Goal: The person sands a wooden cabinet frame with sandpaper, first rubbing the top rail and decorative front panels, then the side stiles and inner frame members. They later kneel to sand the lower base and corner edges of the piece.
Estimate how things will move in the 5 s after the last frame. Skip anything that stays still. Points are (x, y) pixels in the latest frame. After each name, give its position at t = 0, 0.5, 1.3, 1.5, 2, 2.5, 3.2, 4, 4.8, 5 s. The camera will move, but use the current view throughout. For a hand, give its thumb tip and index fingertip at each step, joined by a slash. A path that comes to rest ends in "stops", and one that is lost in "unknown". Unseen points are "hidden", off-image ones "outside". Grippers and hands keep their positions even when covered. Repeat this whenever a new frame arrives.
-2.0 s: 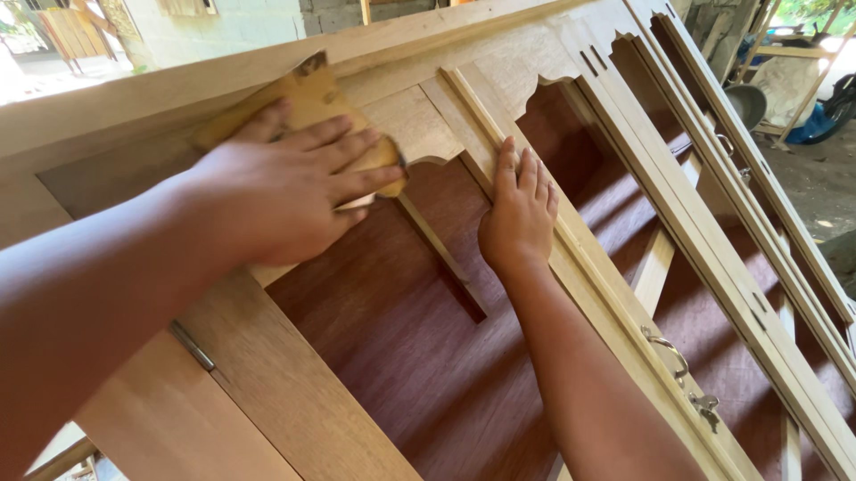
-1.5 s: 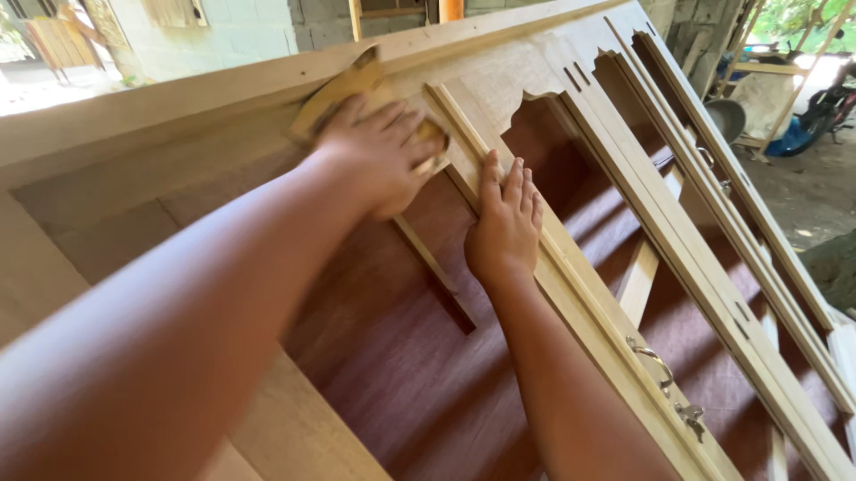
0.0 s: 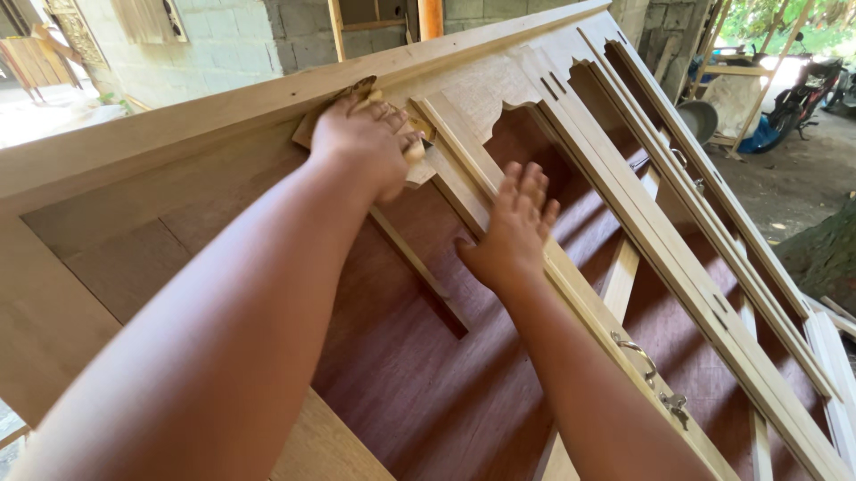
yellow-backed sandpaper sheet: (364, 120) (234, 174) (282, 153) (357, 122) (216, 181) (378, 120) (278, 158) (213, 188) (246, 165) (170, 196)
left hand: (399, 156)/(419, 129) (309, 244)/(335, 165) (341, 208)/(354, 166) (416, 156)/(427, 130) (304, 241)/(330, 182) (410, 156)/(433, 132) (336, 215)/(368, 191) (276, 268)/(318, 216) (310, 234)/(333, 205) (255, 293)/(307, 244)
right hand: (461, 246)/(524, 168) (482, 238)/(509, 174) (486, 239)/(509, 173) (483, 241)/(510, 175) (483, 234)/(512, 169) (487, 237)/(514, 170) (481, 237)/(514, 170) (481, 236)/(510, 171) stops

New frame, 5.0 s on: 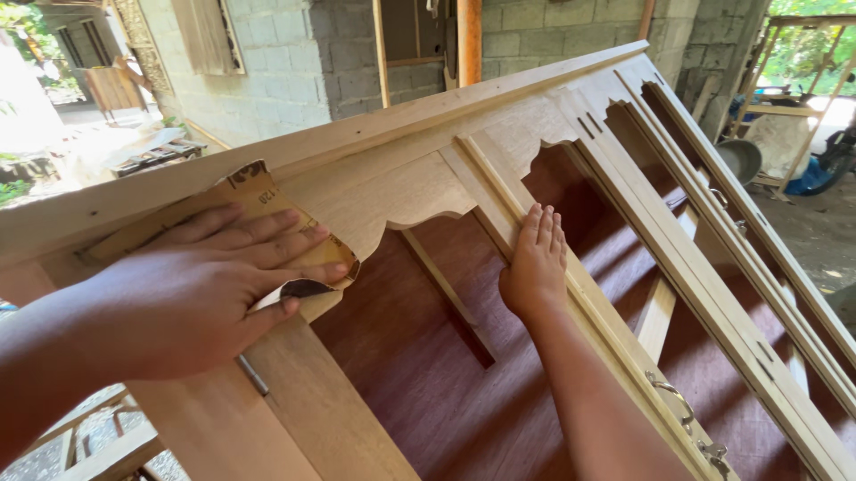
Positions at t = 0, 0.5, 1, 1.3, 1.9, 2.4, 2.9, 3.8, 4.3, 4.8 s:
yellow-backed sandpaper sheet: (247, 220) (436, 170) (545, 220) (613, 143) (502, 152) (469, 179) (492, 147) (490, 150) (496, 156) (506, 166)
left hand: (309, 311)/(360, 269) (471, 215)/(498, 205) (530, 208)/(511, 196) (367, 113)/(366, 61) (363, 140)/(337, 148) (350, 160)/(330, 141) (430, 250)/(442, 202) (401, 231)/(432, 193) (396, 235)/(433, 198) (403, 232)/(433, 194)
right hand: (515, 266)/(541, 207) (514, 268)/(541, 206) (552, 234)/(561, 222) (590, 174)/(600, 186) (458, 129)/(491, 112) (446, 161)/(468, 131) (464, 127)/(474, 113) (454, 134)/(475, 120) (448, 154)/(473, 126) (494, 165)/(502, 147)

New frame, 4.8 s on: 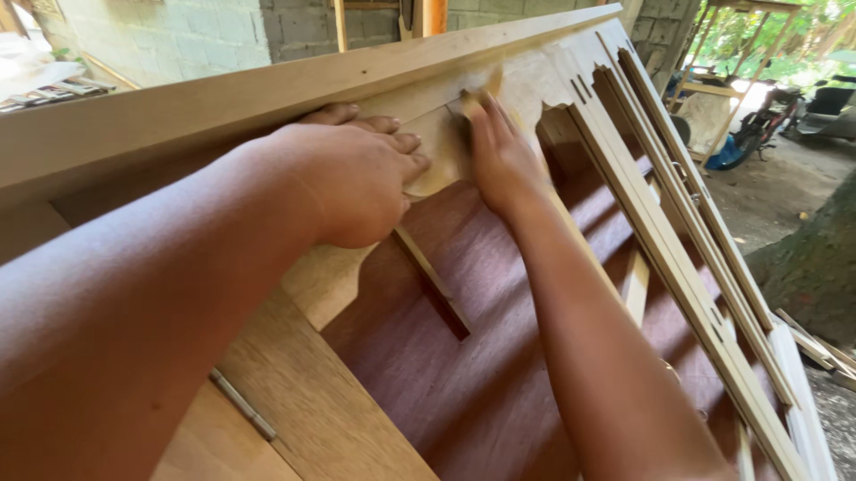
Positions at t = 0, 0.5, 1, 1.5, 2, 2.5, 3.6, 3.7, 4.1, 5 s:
yellow-backed sandpaper sheet: (495, 127) (504, 120) (565, 214) (519, 135) (497, 114) (545, 186) (566, 229) (578, 248) (550, 201) (545, 196)
left hand: (396, 199)/(426, 154) (378, 202)/(424, 175) (379, 204)/(421, 175) (380, 203)/(423, 176) (378, 211)/(422, 181) (396, 222)/(431, 181) (384, 205)/(421, 176) (388, 201)/(429, 173) (379, 197)/(423, 174) (387, 220)/(431, 181)
right hand: (485, 125)/(489, 106) (484, 128)/(486, 99) (557, 234)/(555, 205) (506, 151)/(505, 123) (487, 123)/(488, 97) (531, 212)/(530, 175) (527, 264)/(537, 214) (533, 272)/(544, 222) (507, 231)/(517, 182) (535, 215)/(532, 172)

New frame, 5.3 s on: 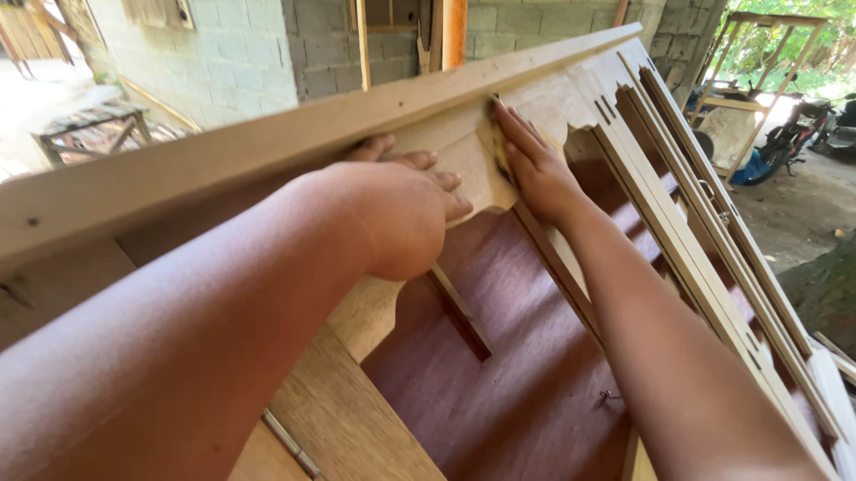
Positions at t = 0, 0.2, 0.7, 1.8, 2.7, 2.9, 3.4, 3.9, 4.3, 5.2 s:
yellow-backed sandpaper sheet: (508, 140) (586, 241) (506, 145) (624, 308) (565, 224) (586, 254) (575, 237) (639, 333) (614, 293) (625, 319)
left hand: (421, 249)/(461, 211) (416, 252)/(457, 212) (405, 242)/(457, 215) (413, 233)/(457, 208) (418, 234)/(454, 209) stops
right hand: (510, 149)/(502, 109) (577, 247)/(567, 209) (512, 151)/(516, 111) (617, 307)/(614, 272) (520, 249)/(525, 190) (537, 264)/(541, 210) (533, 244)/(526, 184) (586, 332)/(598, 284) (565, 295)/(575, 247) (580, 360)/(602, 281)

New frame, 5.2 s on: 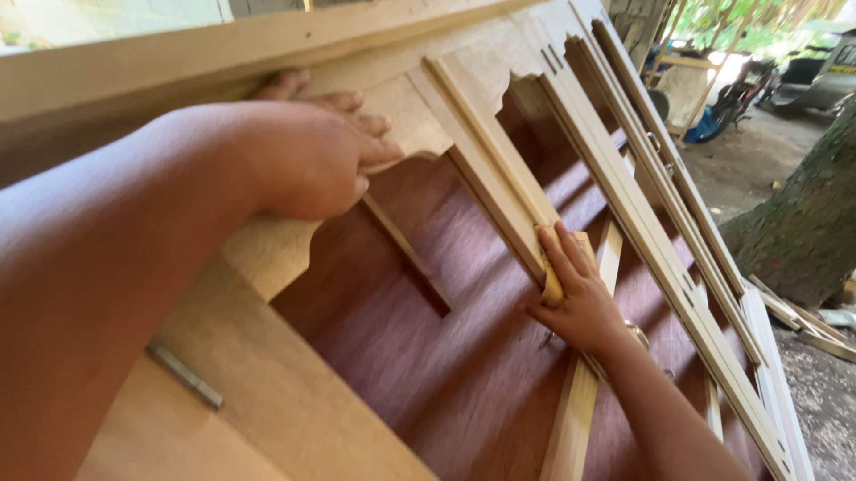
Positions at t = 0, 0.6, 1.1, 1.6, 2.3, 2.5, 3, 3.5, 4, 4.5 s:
yellow-backed sandpaper sheet: (564, 265) (339, 373) (418, 394) (378, 398) (307, 444) (288, 408) (130, 256) outside outside outside
left hand: (360, 186)/(394, 153) (209, 227)/(243, 179) (227, 291)/(263, 199) (449, 440)/(460, 356) (338, 440)/(330, 381) (300, 412)/(226, 363) (151, 262)/(29, 201) outside/(333, 410) outside/(439, 451) outside
right hand: (525, 305)/(543, 230) (337, 458)/(304, 336) (365, 444)/(376, 344) (539, 443)/(548, 348) outside/(540, 469) outside/(489, 416) outside/(470, 412) outside/(531, 404) outside outside

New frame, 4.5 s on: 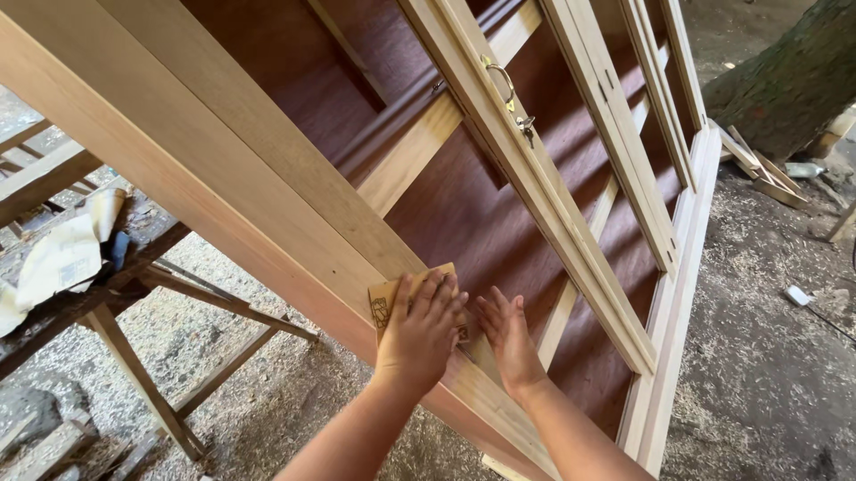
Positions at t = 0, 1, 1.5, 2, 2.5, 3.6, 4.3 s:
yellow-backed sandpaper sheet: (415, 305) (407, 350) (369, 324) (338, 298) (452, 390) (380, 332) (465, 412)
left hand: (457, 320)/(458, 281) (419, 350)/(383, 333) (377, 326)/(339, 316) (357, 300)/(318, 283) (460, 384)/(425, 370) (397, 341)/(375, 306) (477, 398)/(459, 373)
right hand: (523, 300)/(493, 289) (541, 346)/(518, 338) (544, 348)/(518, 339) (527, 354)/(502, 342) (514, 346)/(485, 337) (564, 378)/(538, 365) (590, 384)/(561, 373)

